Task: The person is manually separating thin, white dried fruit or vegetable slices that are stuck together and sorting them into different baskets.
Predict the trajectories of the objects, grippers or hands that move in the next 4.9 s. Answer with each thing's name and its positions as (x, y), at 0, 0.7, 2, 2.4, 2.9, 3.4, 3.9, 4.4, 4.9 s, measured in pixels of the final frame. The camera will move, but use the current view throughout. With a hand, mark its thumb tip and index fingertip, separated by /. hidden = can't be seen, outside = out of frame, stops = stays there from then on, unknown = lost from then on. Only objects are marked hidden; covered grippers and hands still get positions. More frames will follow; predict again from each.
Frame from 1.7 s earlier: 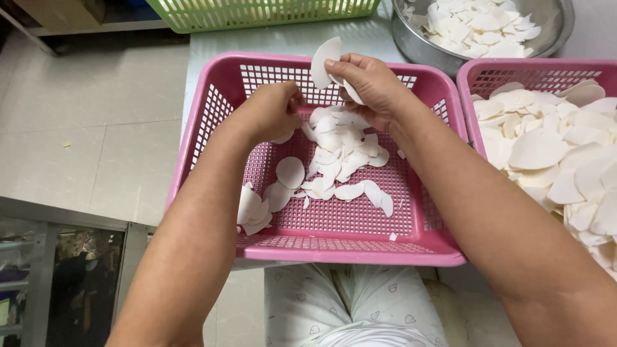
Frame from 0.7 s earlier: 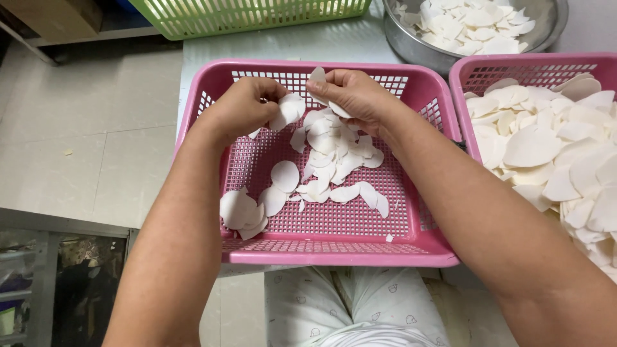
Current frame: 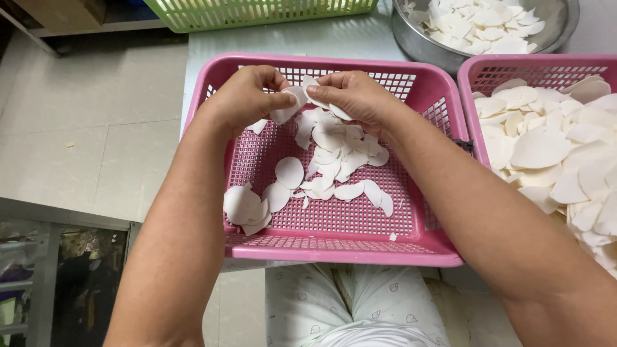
handful of thin white slices: (322, 96) (295, 165) (314, 112) (311, 120) (322, 99) (322, 87) (326, 143) (335, 131) (351, 132)
small stack of white slices: (286, 104) (261, 109) (259, 123) (284, 101) (277, 84) (282, 93) (283, 93) (287, 92) (351, 124)
left hand: (295, 100)/(287, 96) (255, 102)/(262, 99) (249, 123)/(252, 110) (293, 99)/(298, 87) (288, 75)/(281, 68) (291, 84)/(292, 82) (290, 84)/(288, 82) (297, 86)/(294, 82) (364, 121)/(364, 113)
right hand: (305, 91)/(308, 92) (295, 178)/(296, 166) (309, 133)/(312, 113) (302, 136)/(299, 116) (305, 101)/(306, 91) (297, 96)/(307, 82) (338, 161)/(321, 140) (336, 151)/(336, 141) (359, 98)/(336, 103)

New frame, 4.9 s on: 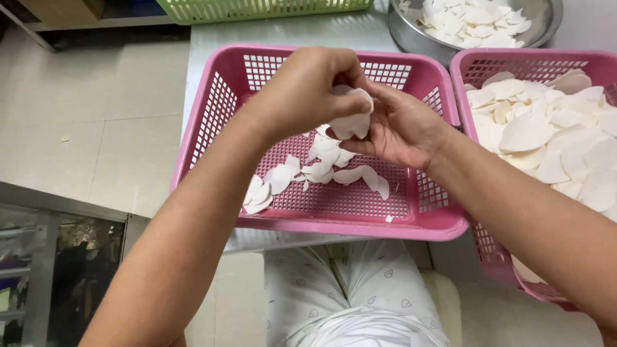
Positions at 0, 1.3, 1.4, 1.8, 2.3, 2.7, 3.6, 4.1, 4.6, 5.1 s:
handful of thin white slices: (351, 116) (357, 124) (358, 124) (357, 124) (354, 130) (354, 131) (359, 138) stops
stuck-together white slices: (253, 191) (248, 184) (250, 187) (273, 168) (297, 175) (298, 176) (301, 176) (295, 174) (294, 181) (297, 161)
left hand: (363, 104)/(363, 96) (235, 187)/(256, 172) (235, 182)/(249, 177) (262, 165)/(260, 168) (288, 178)/(291, 162) (296, 179)/(293, 164) (293, 190)/(301, 163) (286, 173)/(292, 163) (293, 177)/(286, 168) (278, 154)/(275, 149)
right hand: (358, 84)/(337, 89) (367, 96)/(344, 105) (367, 97)/(346, 105) (367, 96)/(345, 105) (358, 109)/(343, 109) (354, 110)/(342, 110) (362, 98)/(335, 114) stops

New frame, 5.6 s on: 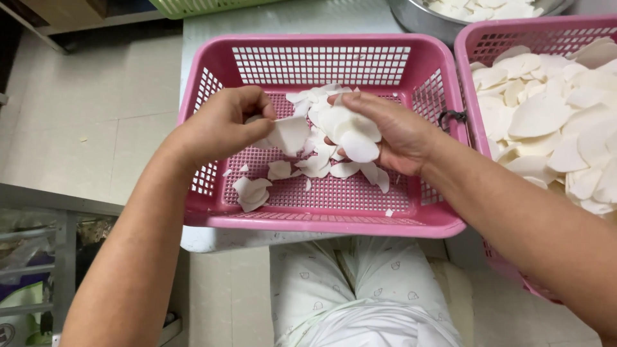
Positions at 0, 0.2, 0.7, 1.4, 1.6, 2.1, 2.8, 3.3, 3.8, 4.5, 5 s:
handful of thin white slices: (351, 130) (355, 139) (357, 136) (359, 130) (365, 107) (366, 104) (354, 93) (353, 112) (342, 109) (348, 94) (512, 36)
stuck-together white slices: (287, 135) (306, 139) (317, 116) (308, 96) (319, 105) (339, 89) (301, 96) (327, 100) (294, 103) hidden hidden
left hand: (269, 130)/(273, 126) (287, 129)/(290, 125) (318, 109)/(309, 113) (307, 79)/(295, 93) (322, 91)/(312, 101) (338, 93)/(330, 101) (334, 111)/(316, 85) (330, 110)/(327, 98) (300, 95)/(298, 97) (270, 173)/(263, 166) (265, 140)/(264, 150)
right hand: (342, 99)/(328, 104) (328, 132)/(325, 118) (329, 125)/(330, 116) (336, 111)/(328, 111) (342, 100)/(341, 86) (352, 81)/(355, 77) (354, 79)/(351, 80) (337, 104)/(335, 97) (340, 105)/(337, 100) (354, 85)/(353, 83) outside

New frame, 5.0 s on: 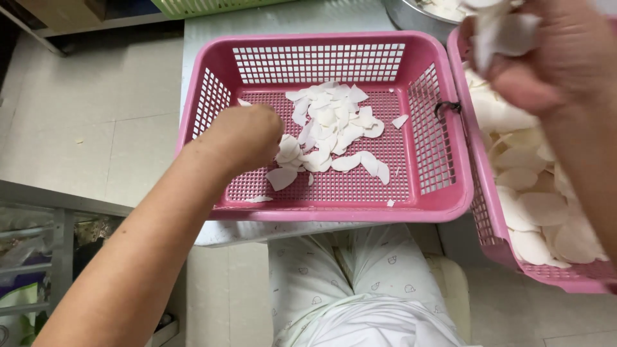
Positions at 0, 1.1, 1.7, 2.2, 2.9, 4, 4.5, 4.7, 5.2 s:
pink perforated plastic basket: (321, 129) (321, 129) (321, 129) (321, 129) (321, 129) (321, 129) (309, 137) (313, 128) outside
pile of broken white slice pieces: (333, 123) (333, 123) (333, 123) (333, 123) (333, 123) (333, 123) (351, 122) (346, 115) outside
left hand: (265, 136)/(264, 145) (287, 153)/(273, 162) (270, 139)/(269, 148) (270, 115)/(270, 114) (310, 86)/(322, 81) unknown
right hand: outside (533, 154)/(528, 124) (441, 170)/(423, 141) (286, 182)/(280, 178) (341, 76)/(318, 93) (572, 165)/(567, 127) (614, 225)/(602, 191) outside outside/(616, 197)

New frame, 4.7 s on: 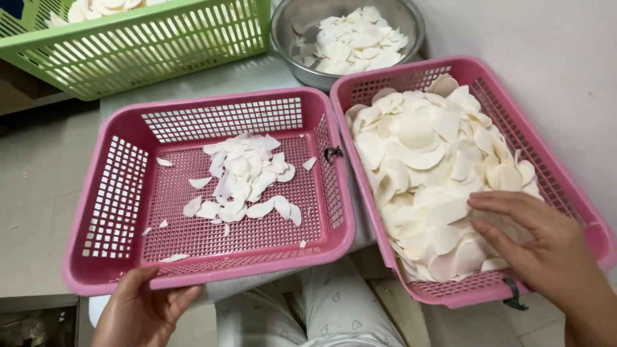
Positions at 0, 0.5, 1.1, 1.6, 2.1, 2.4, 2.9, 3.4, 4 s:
pink perforated plastic basket: (218, 191) (160, 58) outside outside outside (165, 25) (192, 182) (205, 188) (215, 174)
pile of broken white slice pieces: (245, 175) (148, 25) (339, 35) (357, 47) stops
left hand: (158, 261)/(164, 262) (92, 171)/(99, 162) outside outside outside (135, 93)/(130, 115) (141, 266)/(152, 266) (137, 307)/(142, 264) (94, 257)/(106, 214)
right hand: (480, 232)/(472, 207) (480, 243)/(473, 216) (483, 242)/(478, 216) (481, 247)/(475, 222) (488, 240)/(484, 215) (487, 232)/(483, 211) (483, 216)/(481, 195) (487, 221)/(486, 201) (482, 221)/(482, 197)

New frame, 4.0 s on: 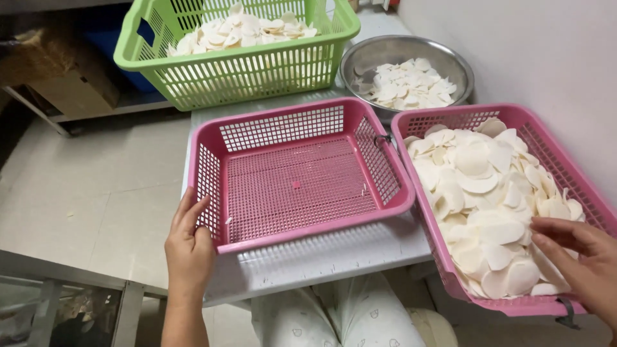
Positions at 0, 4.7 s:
pink perforated plastic basket: (297, 176) (170, 199)
left hand: (200, 232)/(210, 199) (130, 293)/(103, 259)
right hand: (537, 241)/(536, 220) (328, 219)/(325, 218)

